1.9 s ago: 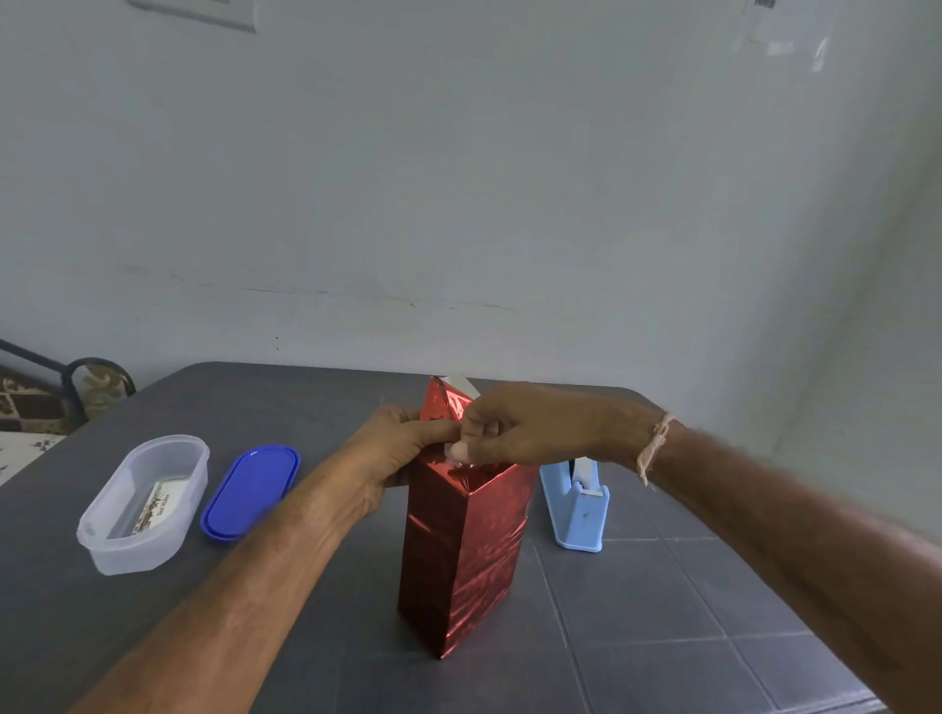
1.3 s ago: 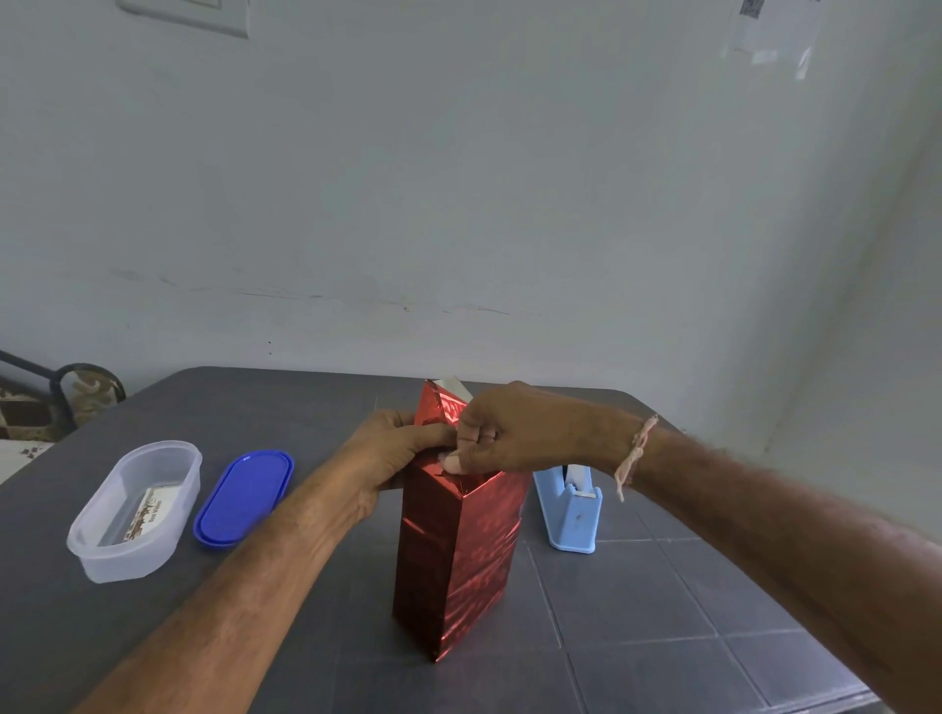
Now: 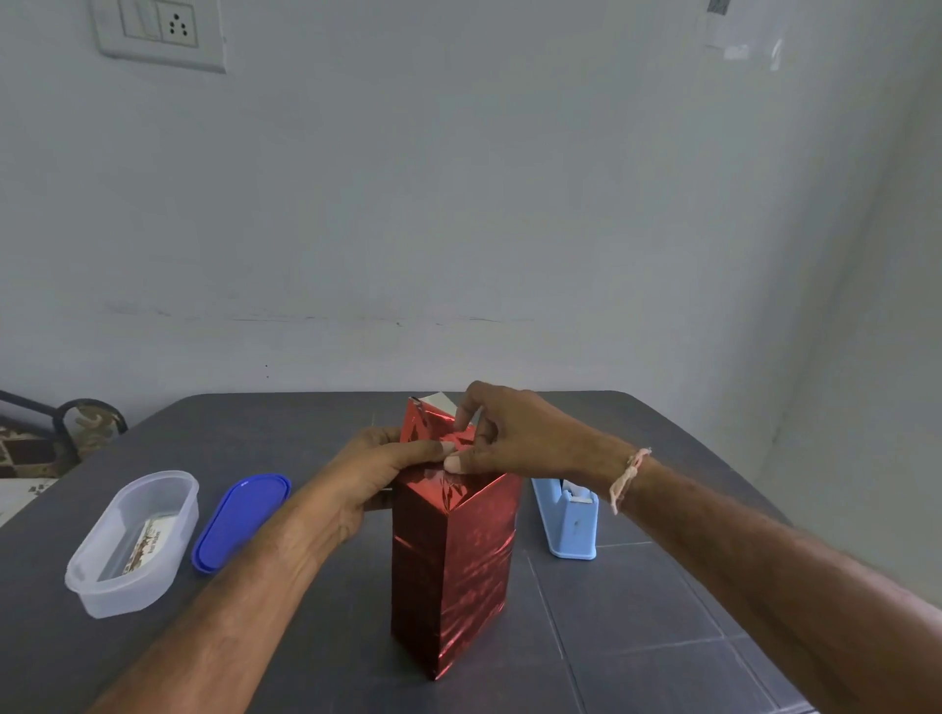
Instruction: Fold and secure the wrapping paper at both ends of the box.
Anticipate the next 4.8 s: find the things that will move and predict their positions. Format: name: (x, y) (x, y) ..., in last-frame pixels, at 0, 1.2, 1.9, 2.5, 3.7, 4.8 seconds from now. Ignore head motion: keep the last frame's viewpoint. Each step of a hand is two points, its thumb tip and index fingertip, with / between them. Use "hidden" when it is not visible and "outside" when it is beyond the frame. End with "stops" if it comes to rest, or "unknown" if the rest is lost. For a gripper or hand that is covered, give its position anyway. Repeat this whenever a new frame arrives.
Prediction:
left hand: (450, 447)/(444, 452) (460, 410)/(455, 420) (443, 410)/(447, 414) (443, 404)/(446, 409) (417, 440)/(418, 433) (411, 453)/(422, 440)
right hand: (446, 463)/(458, 426) (462, 423)/(471, 414) (465, 411)/(466, 407) (457, 416)/(453, 423) (475, 429)/(480, 426) (486, 446)/(483, 441)

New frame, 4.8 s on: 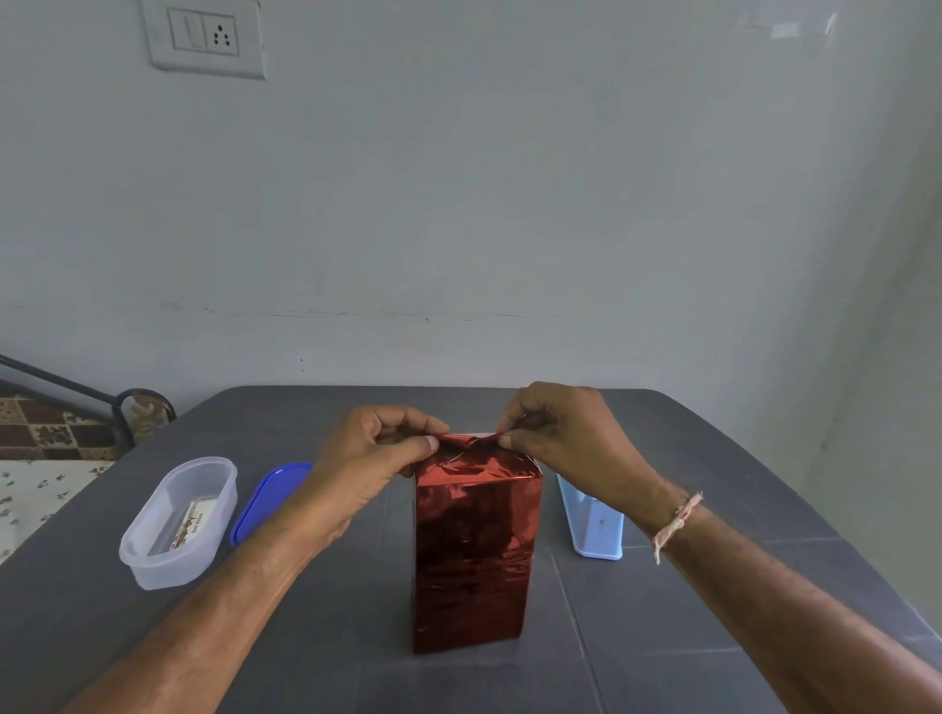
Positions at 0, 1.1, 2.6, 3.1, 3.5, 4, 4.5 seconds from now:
red foil-wrapped box: (475, 542) (476, 542) (455, 532) stops
light blue tape dispenser: (593, 520) (593, 520) (593, 520) (593, 520) (593, 520) (593, 520) (579, 503)
left hand: (433, 445)/(444, 433) (446, 451)/(449, 450) (466, 451)/(473, 433) (461, 452)/(481, 429) stops
right hand: (507, 440)/(504, 435) (509, 446)/(504, 449) (490, 445)/(485, 442) (495, 446)/(485, 434) (578, 432)/(573, 425) (605, 482)/(618, 501) (603, 484)/(620, 486)

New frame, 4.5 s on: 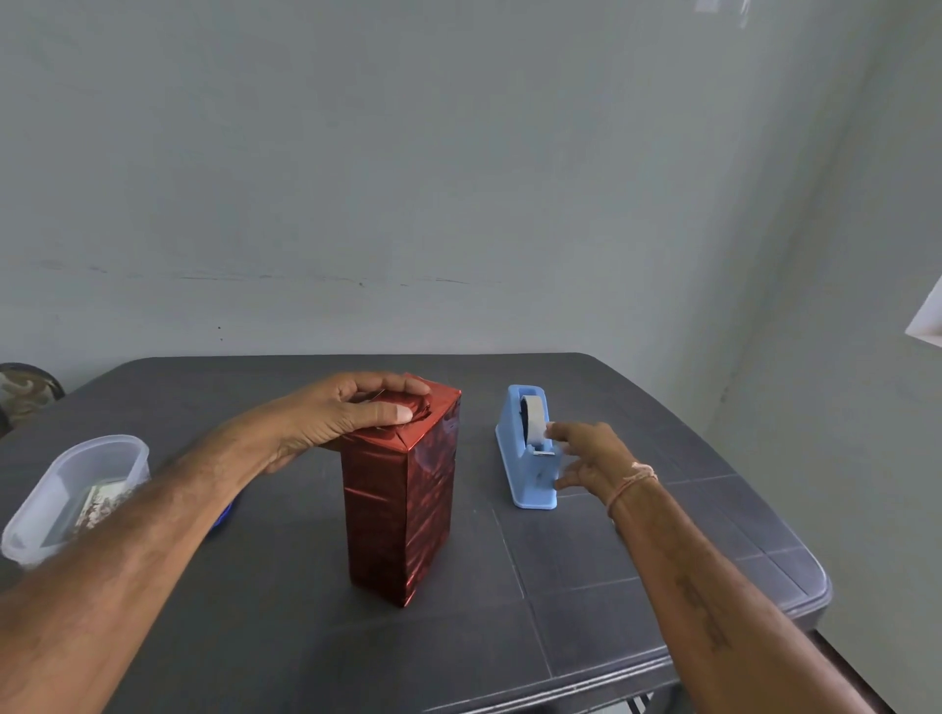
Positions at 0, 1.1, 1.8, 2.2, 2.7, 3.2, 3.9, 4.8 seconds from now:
red foil-wrapped box: (402, 492) (403, 491) (404, 488) (405, 488) (406, 487) (406, 488) (396, 500) (388, 505)
light blue tape dispenser: (527, 449) (517, 452) (519, 451) (515, 450) (513, 450) (506, 454) stops
piece of clear tape: hidden hidden hidden hidden (545, 459) (546, 479) (417, 382) (422, 406)
right hand: (541, 440)/(557, 441) (544, 451)/(547, 460) (545, 458)/(542, 473) (545, 460)/(543, 473) (544, 463)/(536, 474) (539, 480)/(537, 496) (410, 379)/(426, 401) (415, 407)/(452, 404)

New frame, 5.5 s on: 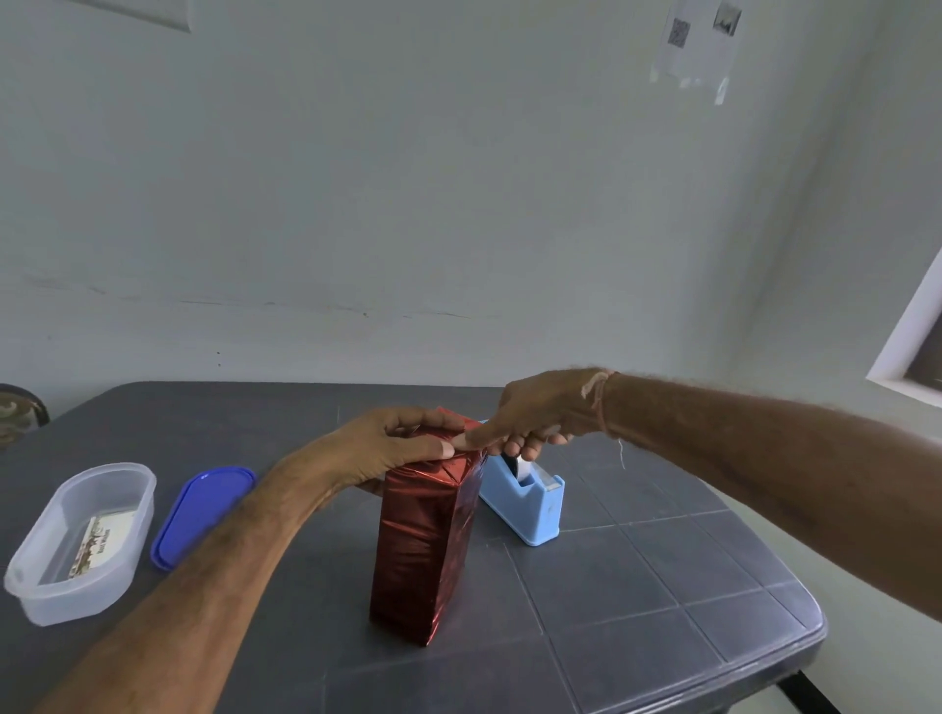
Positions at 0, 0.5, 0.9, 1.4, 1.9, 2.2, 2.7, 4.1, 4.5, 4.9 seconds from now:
red foil-wrapped box: (425, 537) (431, 531) (439, 529) (442, 528) (441, 530) (455, 522) (472, 500) stops
left hand: (454, 443)/(468, 421) (451, 442)/(464, 420) (452, 439)/(463, 418) (451, 440)/(465, 419) (451, 442)/(464, 418) (442, 413)/(458, 413) (445, 444)/(451, 396) (440, 452)/(407, 386) (439, 451)/(445, 412) (435, 456)/(434, 410)
right hand: (451, 446)/(494, 453) (481, 456)/(481, 465) (477, 453)/(480, 478) (488, 438)/(481, 421) (482, 470)/(477, 420) (429, 503)/(465, 422) (485, 460)/(508, 416) (483, 455)/(516, 393) (485, 456)/(481, 410) (486, 455)/(484, 416)

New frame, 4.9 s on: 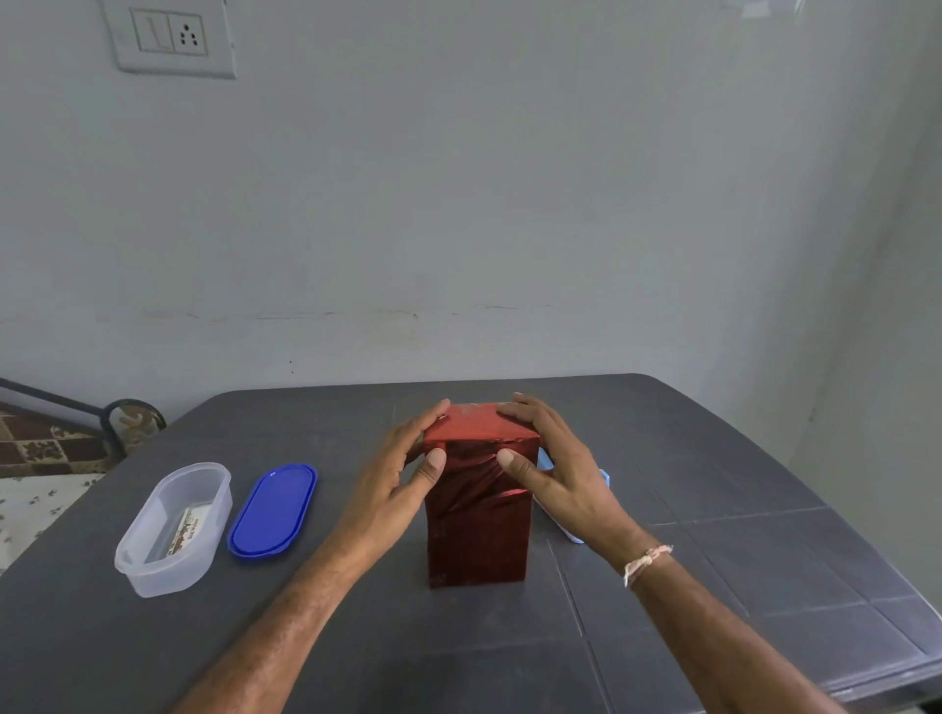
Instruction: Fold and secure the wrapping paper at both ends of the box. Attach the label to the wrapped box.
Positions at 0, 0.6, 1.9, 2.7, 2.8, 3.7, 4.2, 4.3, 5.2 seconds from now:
red foil-wrapped box: (480, 496) (480, 501) (459, 518) (466, 501) stops
white gift label with decorated border: (188, 530) (188, 530) (188, 530) (188, 530) (188, 530) (202, 556) (199, 549) (199, 549) (135, 507)
left hand: (446, 453)/(448, 407) (459, 496)/(436, 457) (430, 500)/(410, 475) (370, 486)/(353, 468) (294, 480)/(274, 462) (124, 559)/(139, 564) (131, 554)/(139, 560) (130, 555)/(138, 561) (120, 475)/(145, 507)
right hand: (502, 451)/(502, 410) (505, 423)/(521, 392) (474, 493)/(488, 469) (421, 477)/(442, 433) (344, 481)/(360, 439) (184, 553)/(193, 531) (189, 554)/(192, 528) (187, 556)/(191, 530) (155, 509)/(147, 511)

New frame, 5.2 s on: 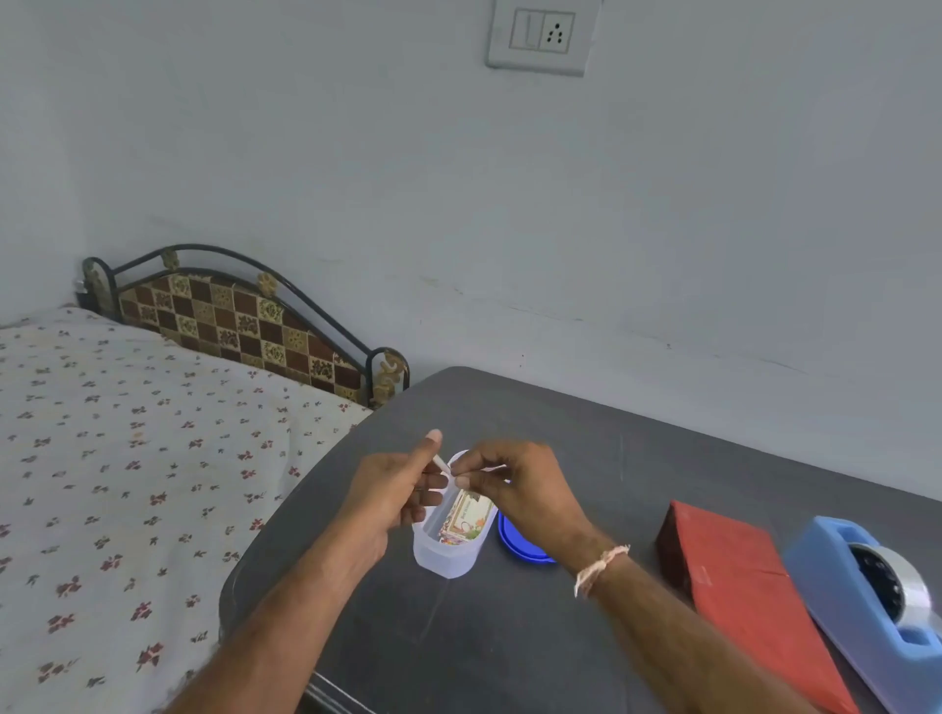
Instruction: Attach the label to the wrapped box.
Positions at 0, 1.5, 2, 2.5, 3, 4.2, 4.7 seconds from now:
white gift label with decorated border: (446, 470) (681, 602) (684, 616) (675, 612) (679, 614) (677, 654) (665, 650)
left hand: (439, 435)/(446, 470) (640, 599)/(644, 596) (653, 593)/(657, 575) (642, 584)/(646, 578) (636, 569)/(639, 587) (650, 634)/(646, 634) (637, 628)/(640, 634)
right hand: (459, 478)/(455, 478) (666, 584)/(668, 571) (665, 579)/(663, 585) (658, 581)/(655, 583) (657, 583)/(654, 591) (652, 619)/(644, 611) (648, 629)/(642, 612)

